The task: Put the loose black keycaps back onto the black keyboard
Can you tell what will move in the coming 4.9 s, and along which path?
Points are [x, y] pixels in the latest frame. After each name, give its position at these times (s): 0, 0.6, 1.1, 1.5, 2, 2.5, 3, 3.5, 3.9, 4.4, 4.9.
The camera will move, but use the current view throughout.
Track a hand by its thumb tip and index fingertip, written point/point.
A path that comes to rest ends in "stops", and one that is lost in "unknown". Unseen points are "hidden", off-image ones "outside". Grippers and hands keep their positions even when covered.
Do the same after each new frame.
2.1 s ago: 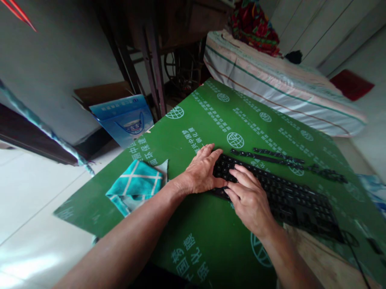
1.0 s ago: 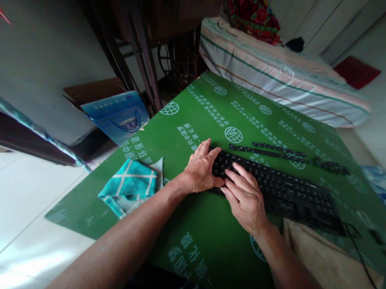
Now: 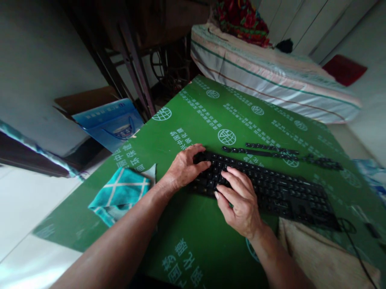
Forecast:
black keycap: [247, 144] [247, 144] [247, 144] [246, 143] [248, 141] [248, 159] [242, 179] [225, 187] [224, 187] stops
right hand: [220, 194]/[216, 190] [237, 177]/[230, 173] [251, 143]/[249, 145] [246, 145]/[244, 145] [246, 144]/[244, 144] [250, 165]/[245, 158] [239, 181]/[236, 177] [227, 189]/[224, 188] [226, 188]/[224, 189] [226, 188]/[221, 190] [228, 190]/[220, 189]

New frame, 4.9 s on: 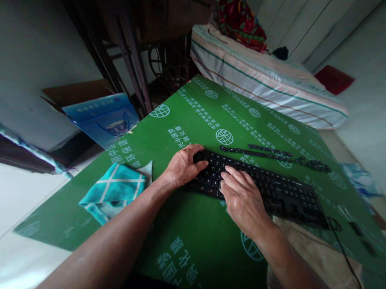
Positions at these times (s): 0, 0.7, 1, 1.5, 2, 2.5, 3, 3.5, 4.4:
right hand: [225, 188]/[218, 187] [214, 196]/[216, 185] [214, 197]/[216, 183] [218, 198]/[220, 188] [220, 197]/[221, 187] [220, 197]/[220, 187] [221, 196]/[220, 188] stops

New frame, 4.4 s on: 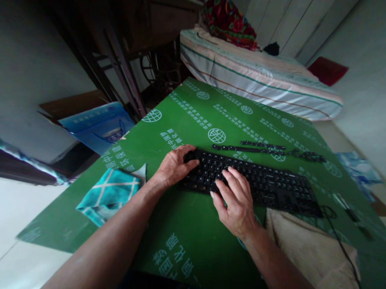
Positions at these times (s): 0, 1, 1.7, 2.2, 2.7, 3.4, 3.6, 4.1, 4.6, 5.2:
black wire keycap puller: [351, 214] [351, 214] [351, 214] [347, 206] [308, 198] [226, 179] [227, 179] [225, 179] [223, 178] [230, 177]
left hand: [197, 160]/[196, 149] [207, 168]/[198, 147] [208, 166]/[209, 146] [209, 170]/[208, 149] [210, 186]/[206, 157] [208, 191]/[207, 160] [208, 191]/[208, 160] [210, 191]/[208, 160] [211, 190]/[214, 167] [212, 190]/[215, 168]
right hand: [214, 193]/[214, 183] [275, 202]/[270, 195] [380, 252]/[366, 249] [345, 209]/[351, 210] unknown

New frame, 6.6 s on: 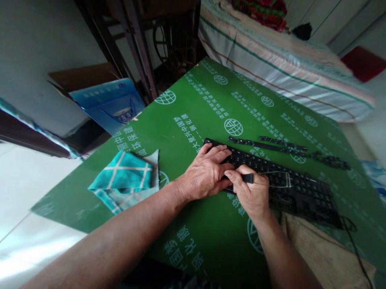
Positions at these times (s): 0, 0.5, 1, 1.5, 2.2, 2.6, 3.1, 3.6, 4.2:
black wire keycap puller: [247, 178] [252, 179] [254, 180] [260, 178] [279, 175] [302, 176] [359, 233] [367, 236] [385, 244]
left hand: [231, 180]/[232, 172] [233, 183]/[233, 174] [234, 183]/[233, 174] [232, 182]/[234, 175] [231, 183]/[234, 176] [234, 179]/[237, 175] [237, 173]/[243, 168] [239, 175]/[241, 171] [235, 172]/[242, 165]
right hand: [226, 171]/[234, 186] [231, 170]/[235, 187] [234, 171]/[238, 188] [242, 166]/[239, 181] [272, 160]/[253, 174] [287, 162]/[275, 165] [370, 230]/[365, 223] unknown

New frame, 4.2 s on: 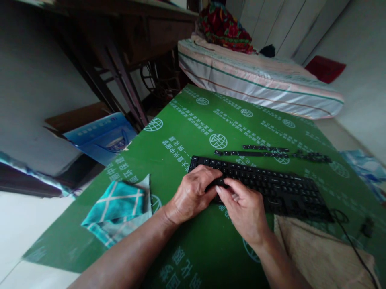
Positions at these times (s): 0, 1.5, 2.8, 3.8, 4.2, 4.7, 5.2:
left hand: [220, 186]/[225, 178] [217, 188]/[223, 184] [218, 193]/[212, 167] [217, 193]/[213, 166] [214, 181]/[209, 163] [209, 176]/[207, 163] [203, 170]/[204, 161]
right hand: [220, 188]/[219, 185] [230, 190]/[225, 186] [222, 194]/[220, 191] [216, 202]/[218, 191] [221, 201]/[220, 192] stops

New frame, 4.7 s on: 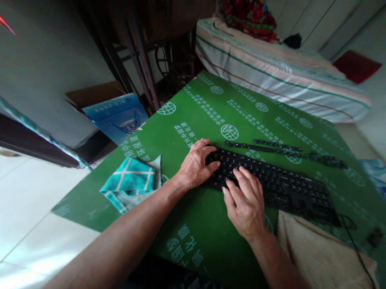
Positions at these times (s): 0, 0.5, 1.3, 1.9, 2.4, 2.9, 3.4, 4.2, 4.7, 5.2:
black keycap: [256, 140] [256, 140] [256, 140] [256, 140] [256, 140] [254, 138] [256, 138] [233, 180] stops
left hand: [217, 163]/[217, 150] [213, 156]/[214, 148] [214, 152]/[211, 147] [211, 152]/[209, 147] [209, 152]/[207, 147] [208, 152]/[208, 147] [210, 154]/[210, 148] [210, 158]/[212, 149] stops
right hand: [228, 189]/[227, 182] [227, 187]/[225, 180] [229, 183]/[226, 176] [270, 150]/[263, 149] [257, 139]/[254, 139] [253, 141]/[250, 141] [254, 141]/[251, 141] [235, 181]/[231, 182] stops

